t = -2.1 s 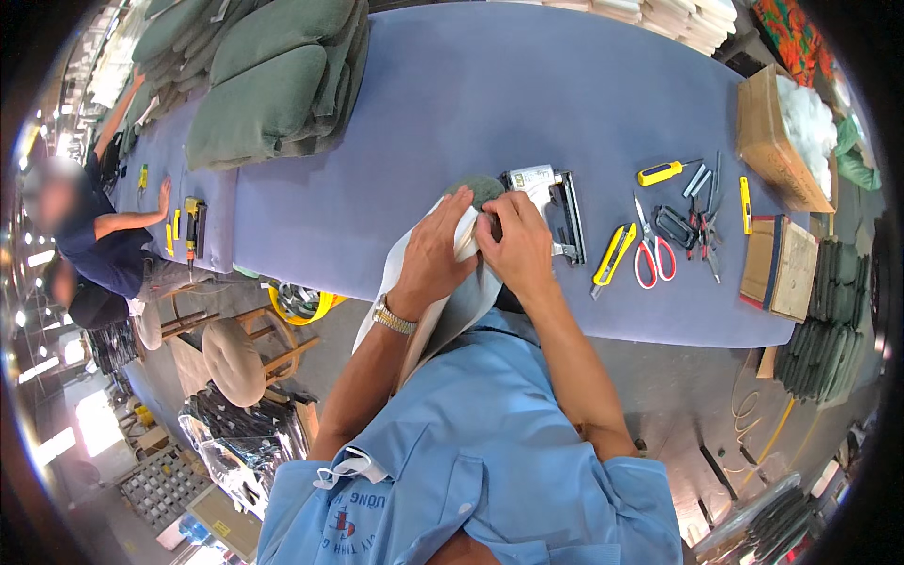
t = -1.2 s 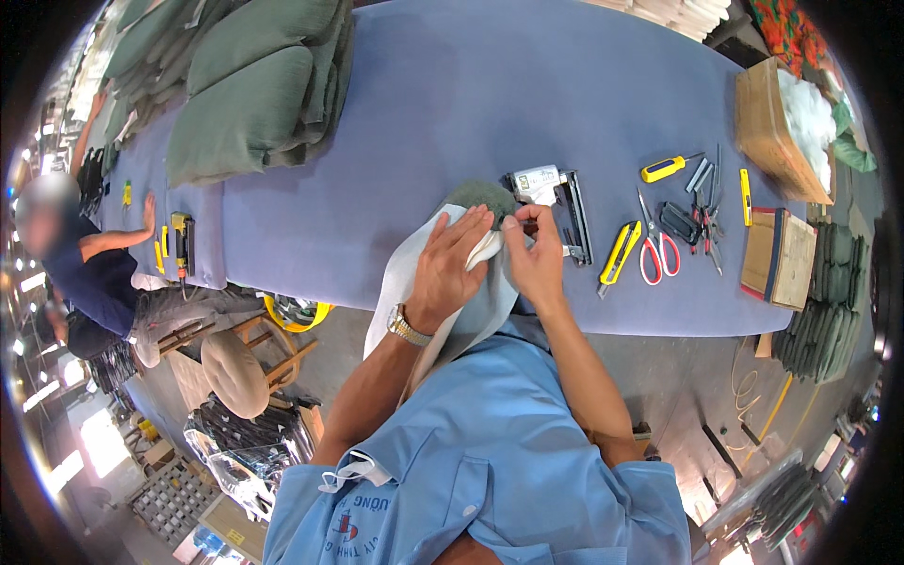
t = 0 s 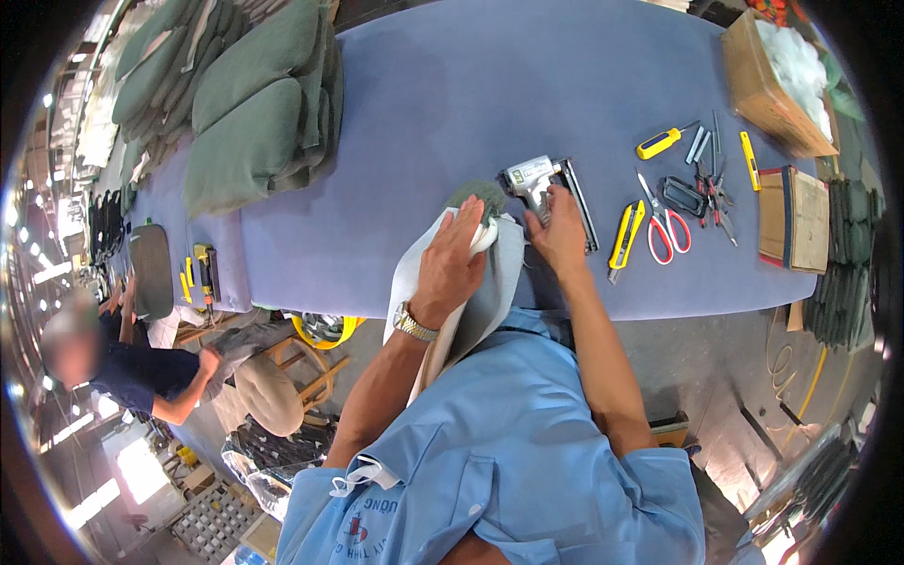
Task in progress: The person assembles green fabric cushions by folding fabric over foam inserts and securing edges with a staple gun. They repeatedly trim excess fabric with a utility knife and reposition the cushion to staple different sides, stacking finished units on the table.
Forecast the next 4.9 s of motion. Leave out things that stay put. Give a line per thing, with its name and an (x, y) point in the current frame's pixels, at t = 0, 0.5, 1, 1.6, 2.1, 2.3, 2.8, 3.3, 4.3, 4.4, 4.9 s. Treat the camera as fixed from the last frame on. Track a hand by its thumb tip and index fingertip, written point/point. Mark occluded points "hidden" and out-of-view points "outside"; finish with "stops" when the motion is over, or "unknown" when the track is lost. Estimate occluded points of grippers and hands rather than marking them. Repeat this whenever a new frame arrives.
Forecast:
green fabric cushion with exposed white foam: (455, 280) (459, 282) (454, 286) (449, 279) (446, 273) (443, 275) (436, 275) (438, 277) (443, 290) (454, 296) (470, 295)
silver pneumatic staple gun: (548, 198) (589, 209) (520, 266) (523, 254) (515, 239) (510, 230) (518, 220) (517, 219) (562, 244) (591, 244) (568, 262)
left hand: (474, 252)/(479, 201) (477, 248)/(481, 203) (479, 252)/(485, 207) (475, 252)/(477, 207) (467, 250)/(467, 202) (463, 244)/(460, 195) (454, 240)/(456, 175) (457, 240)/(457, 183) (493, 247)/(465, 192) (515, 238)/(484, 180) (386, 322)/(372, 315)
right hand: (531, 209)/(550, 188) (575, 230)/(583, 182) (524, 288)/(522, 235) (516, 274)/(516, 224) (511, 268)/(503, 213) (506, 260)/(497, 206) (504, 247)/(501, 198) (508, 248)/(502, 199) (548, 269)/(560, 236) (573, 259)/(591, 231) (536, 181)/(533, 167)

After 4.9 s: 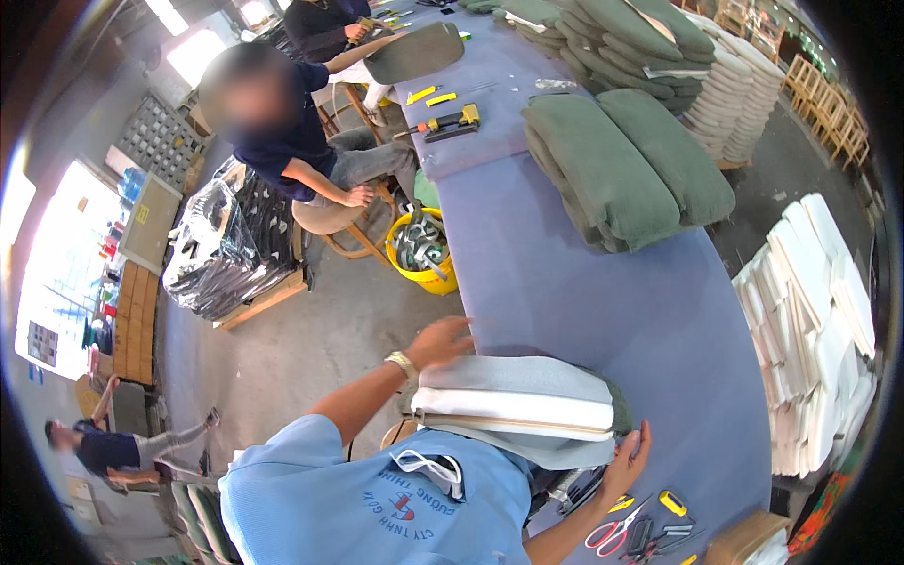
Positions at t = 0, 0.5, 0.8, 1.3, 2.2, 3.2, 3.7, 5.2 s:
green fabric cushion with exposed white foam: (520, 410) (551, 409) (613, 390) (623, 396) (615, 393) (619, 343) (660, 362) (666, 370)
yellow utility knife: (619, 504) (619, 504) (619, 504) (619, 504) (619, 504) (619, 504) (619, 504) (691, 498)
left hand: (474, 341)/(471, 322) (467, 362)/(481, 361) (562, 358)/(569, 362) (546, 355)/(557, 350) (541, 384)/(544, 346) (627, 311)/(677, 279) (676, 292)/(677, 269) (670, 320)/(736, 265)
right hand: (633, 435)/(637, 427) (668, 420)/(664, 415) unknown

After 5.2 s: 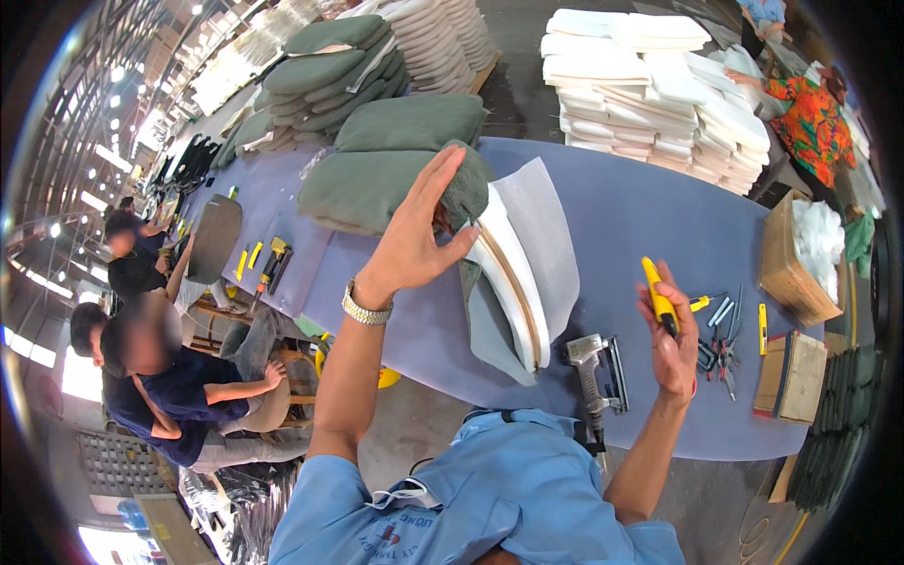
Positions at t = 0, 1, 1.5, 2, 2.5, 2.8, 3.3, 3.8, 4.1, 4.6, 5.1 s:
green fabric cushion with exposed white foam: (506, 261) (534, 247) (528, 227) (526, 230) (529, 228) (527, 227) (523, 243) (521, 259) (521, 266) (512, 265) (513, 263)
yellow utility knife: (660, 297) (560, 273) (531, 245) (518, 245) (523, 241) (525, 239) (544, 275) (547, 247) (575, 245) (547, 248) (547, 240)
left hand: (470, 233)/(461, 149) (510, 207)/(506, 143) (497, 221)/(493, 152) (489, 229)/(488, 159) (487, 234)/(492, 165) (488, 229)/(494, 163) (476, 234)/(475, 171) (482, 261)/(482, 191) (491, 272)/(491, 205) (498, 281)/(456, 225) (505, 271)/(495, 267)
right hand: (661, 323)/(660, 289) (543, 283)/(537, 260) (520, 263)/(532, 246) (512, 266)/(523, 253) (522, 275)/(531, 254) (524, 271)/(532, 255) (522, 288)/(535, 270) (509, 248)/(523, 247) (523, 238)/(529, 252) (500, 246)/(505, 256) (533, 225)/(542, 248)

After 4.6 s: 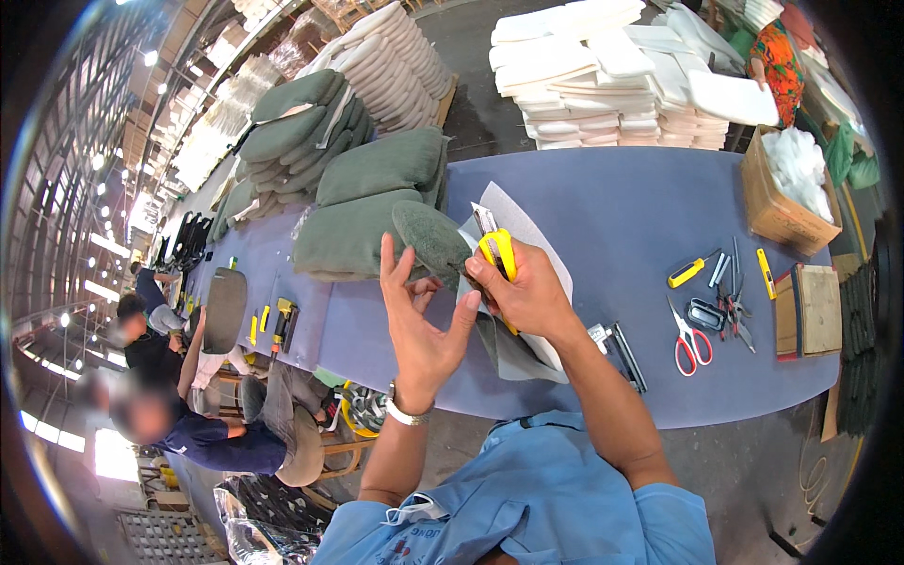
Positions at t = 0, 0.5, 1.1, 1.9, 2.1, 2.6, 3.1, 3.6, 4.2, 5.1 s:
green fabric cushion with exposed white foam: (483, 275) (486, 274) (474, 276) (465, 334) (457, 333) (473, 340) (541, 294) (535, 294) (521, 301) (507, 309)
yellow utility knife: (497, 251) (480, 248) (448, 299) (629, 310) (652, 330) (632, 339) stops
left hand: (473, 293)/(422, 252) (481, 283)/(469, 281) (502, 327)/(490, 314) (421, 370)/(413, 315) (415, 378)/(393, 327) (422, 411)/(383, 390) (487, 376)/(467, 359) (489, 376)/(468, 355) (487, 376)/(470, 349) (487, 383)/(469, 349)
right hand: (468, 261)/(477, 269) (494, 235)/(509, 254) (487, 251)/(497, 261) (613, 307)/(619, 309) (643, 315)/(654, 301) (560, 264)/(548, 278) (595, 200)/(602, 197) (482, 335)/(481, 322) (476, 363)/(486, 357) (495, 364)/(491, 349)

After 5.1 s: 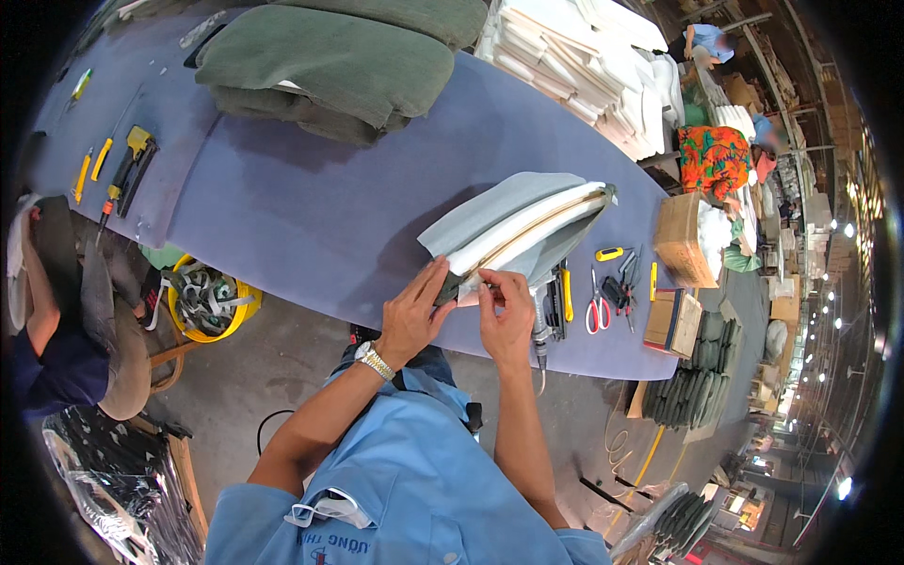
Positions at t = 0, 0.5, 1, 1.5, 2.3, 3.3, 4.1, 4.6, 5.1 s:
silver pneumatic staple gun: (547, 314) (547, 314) (547, 314) (547, 314) (547, 314) (548, 284) (518, 330) (516, 335) (512, 338)
left hand: (451, 306)/(446, 262) (454, 308)/(453, 265) (449, 308)/(451, 274) (435, 293)/(439, 258) (453, 277)/(433, 258) (459, 277)/(437, 257) (474, 307)/(452, 271) (474, 315)/(453, 272) (466, 321)/(452, 274)
right hand: (483, 289)/(484, 271) (459, 284)/(470, 282) (461, 277)/(473, 287) (450, 270)/(458, 285) (458, 277)/(459, 284) (536, 294)/(550, 284) (495, 346)/(503, 331) (495, 350)/(503, 330) (494, 356)/(498, 331)

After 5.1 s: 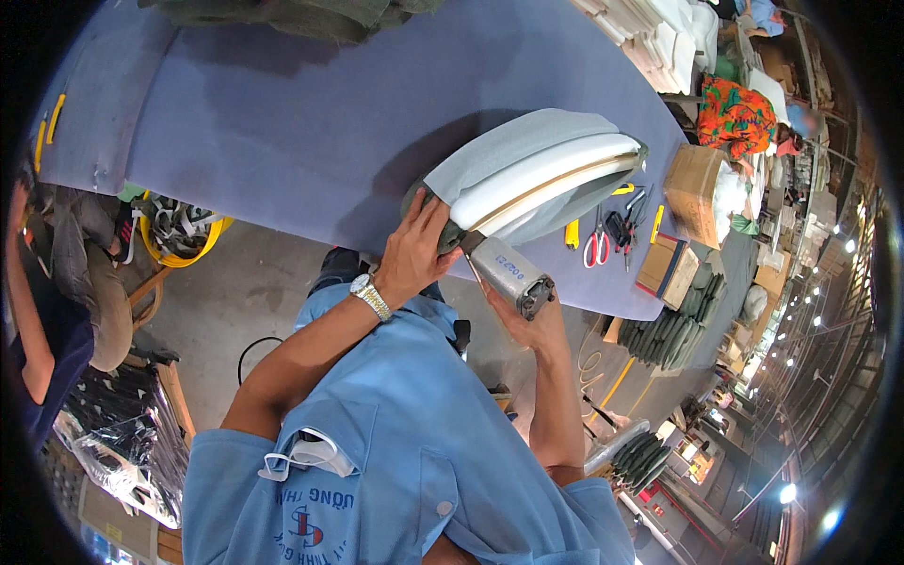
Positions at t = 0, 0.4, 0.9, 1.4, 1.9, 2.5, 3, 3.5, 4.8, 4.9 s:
green fabric cushion with exposed white foam: (530, 177) (526, 177) (527, 166) (527, 166) (529, 170) (533, 176) (541, 176) (693, 251) (685, 237) (686, 236)
silver pneumatic staple gun: (507, 274) (501, 271) (505, 256) (501, 260) (492, 265) (526, 248) (517, 228) (613, 293) stops
left hand: (458, 250)/(447, 197) (450, 243)/(443, 195) (453, 229)/(447, 183) (446, 235)/(448, 188) (442, 239)/(445, 193) (457, 235)/(440, 191) (430, 212)/(443, 146) (663, 270)/(704, 248) unknown
right hand: (486, 296)/(493, 267) (480, 290)/(484, 263) (476, 273)/(485, 252) (476, 280)/(480, 262) (471, 282)/(478, 262) (522, 268)/(539, 241) (502, 245)/(518, 219) (700, 252)/(722, 201) (712, 229)/(713, 191) (713, 226)/(713, 189)

